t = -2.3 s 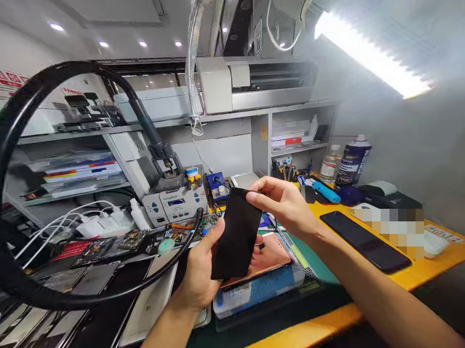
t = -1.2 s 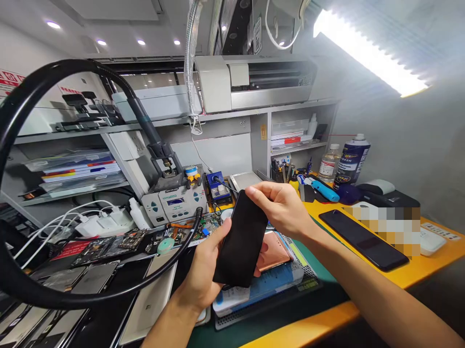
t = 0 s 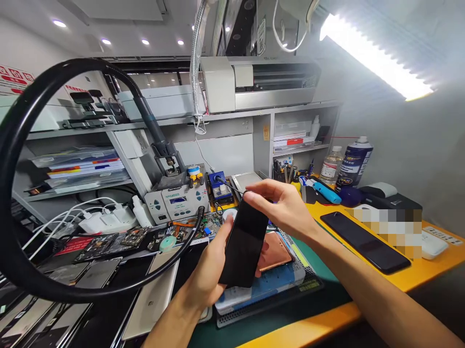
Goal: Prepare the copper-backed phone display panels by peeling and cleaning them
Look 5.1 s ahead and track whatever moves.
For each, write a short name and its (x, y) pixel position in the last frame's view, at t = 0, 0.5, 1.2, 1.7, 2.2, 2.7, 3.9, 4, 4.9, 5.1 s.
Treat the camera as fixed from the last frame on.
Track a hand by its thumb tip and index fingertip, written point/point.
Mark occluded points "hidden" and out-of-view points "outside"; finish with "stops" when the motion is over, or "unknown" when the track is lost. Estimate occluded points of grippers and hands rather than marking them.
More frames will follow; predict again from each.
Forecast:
copper-backed black phone display panel: (243, 241) (243, 234) (251, 225) (238, 211) (240, 208) (237, 212) stops
left hand: (236, 216)/(265, 230) (222, 213)/(259, 213) (259, 245)/(261, 237) (236, 222)/(235, 216) (237, 227)/(236, 215) (233, 225)/(238, 235) (226, 223)/(232, 214) (224, 222)/(231, 215) (224, 227)/(231, 218) (225, 228)/(233, 219)
right hand: (243, 195)/(245, 196) (230, 218)/(242, 199) (262, 173)/(277, 198) (271, 175)/(259, 183) (232, 209)/(260, 173) (259, 179)/(258, 180) (262, 186)/(261, 180) (260, 185)/(261, 182) (256, 189)/(259, 185) (259, 186)/(259, 184)

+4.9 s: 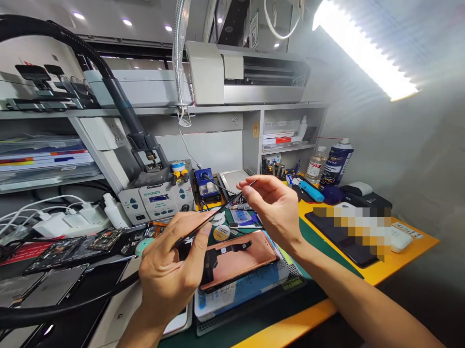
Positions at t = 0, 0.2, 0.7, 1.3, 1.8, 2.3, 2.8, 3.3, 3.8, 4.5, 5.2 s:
copper-backed black phone display panel: (218, 211) (219, 211) (217, 212) (199, 213) (186, 218) (188, 217) (194, 215) (192, 213) (195, 214) (214, 208) (229, 211)
left hand: (206, 228)/(213, 220) (207, 230)/(216, 220) (209, 228)/(214, 222) (187, 212)/(171, 198) (198, 208)/(150, 203) (159, 205)/(154, 202) (133, 203)/(154, 204) (161, 204)/(158, 200) (130, 205)/(156, 201) (193, 214)/(184, 205) (215, 238)/(220, 226)
right hand: (242, 188)/(246, 183) (245, 184)/(246, 182) (244, 183)/(242, 181) (232, 199)/(233, 195) (217, 223)/(222, 217) (220, 224)/(222, 216) (221, 218)/(225, 210) (226, 223)/(225, 212) (226, 225)/(225, 212) (238, 189)/(243, 182) (238, 191)/(253, 169)

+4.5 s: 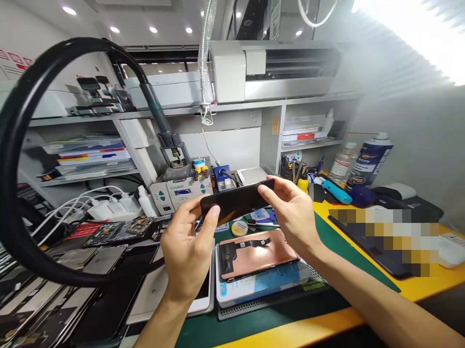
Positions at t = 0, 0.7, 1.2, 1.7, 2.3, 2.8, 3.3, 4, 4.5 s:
copper-backed black phone display panel: (237, 202) (252, 206) (256, 203) (254, 203) (249, 207) (251, 204) (238, 197) (244, 201) (237, 204)
left hand: (218, 207)/(210, 198) (237, 231)/(244, 220) (239, 228)/(244, 214) (243, 227)/(247, 217) (241, 231)/(249, 223) (236, 216)/(232, 209) (221, 209)/(222, 202) (226, 213)/(224, 210) (218, 212)/(215, 210)
right hand: (261, 185)/(264, 178) (261, 187)/(275, 166) (287, 165)/(276, 172) (246, 209)/(275, 162) (269, 178)/(272, 168) (286, 166)/(272, 173) (237, 221)/(271, 165) (268, 180)/(271, 166) (275, 173)/(266, 181)

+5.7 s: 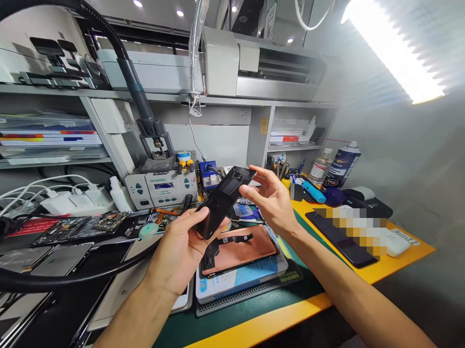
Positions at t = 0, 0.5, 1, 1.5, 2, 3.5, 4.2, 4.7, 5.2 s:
copper-backed black phone display panel: (224, 200) (220, 201) (222, 203) (212, 197) (214, 196) (219, 193) (220, 192) stops
left hand: (207, 211)/(206, 211) (203, 209)/(198, 210) (186, 196)/(200, 201) (218, 209)/(173, 185) (193, 205)/(175, 180) (166, 201)/(169, 193) (178, 204)/(180, 190) (180, 204)/(184, 190) (180, 203)/(186, 192)
right hand: (241, 188)/(248, 168) (255, 172)/(249, 178) (241, 194)/(242, 201) (234, 198)/(235, 207) (235, 200)/(237, 204) (239, 195)/(240, 200) (240, 192)/(241, 202) (240, 190)/(240, 199) (241, 191)/(240, 197)

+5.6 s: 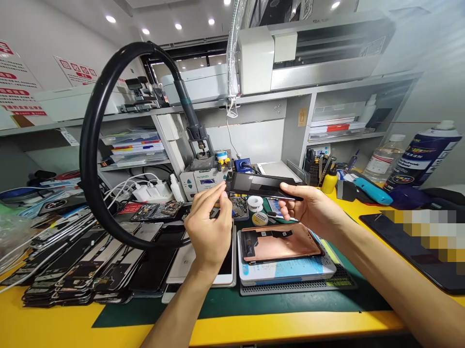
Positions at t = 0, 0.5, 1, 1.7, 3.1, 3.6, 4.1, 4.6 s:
copper-backed black phone display panel: (262, 186) (263, 186) (263, 186) (264, 186) (256, 190) (265, 207) (266, 195) (270, 201)
left hand: (225, 195)/(229, 185) (227, 195)/(229, 185) (225, 195)/(228, 186) (232, 197)/(228, 186) (206, 191)/(208, 182) (264, 228)/(257, 201) (266, 219)/(248, 192) (270, 224)/(254, 196)
right hand: (279, 187)/(278, 194) (278, 187)/(278, 196) (279, 186)/(278, 196) (279, 185)/(278, 196) (276, 190)/(277, 199) (284, 189)/(286, 206) (273, 211)/(300, 151) (280, 197)/(286, 158)

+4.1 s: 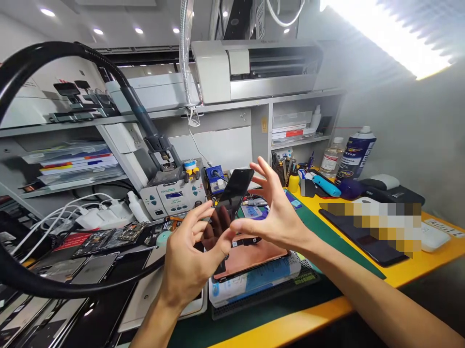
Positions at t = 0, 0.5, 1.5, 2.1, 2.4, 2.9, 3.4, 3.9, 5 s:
copper-backed black phone display panel: (228, 206) (232, 211) (230, 233) (236, 259) (236, 260) (237, 261) (252, 255) (260, 255) (207, 211)
left hand: (230, 231)/(213, 203) (234, 235)/(219, 207) (208, 221)/(251, 251) (223, 222)/(268, 259) (224, 223)/(269, 257) (227, 220)/(268, 288) (231, 231)/(251, 234) (247, 256)/(245, 271) (186, 218)/(186, 244)
right hand: (233, 223)/(257, 158) (239, 208)/(243, 166) (254, 183)/(249, 176) (244, 195)/(237, 193) (242, 197)/(237, 195) (242, 198)/(237, 196) (244, 194)/(242, 194) (245, 198)/(242, 200) (233, 236)/(235, 241)

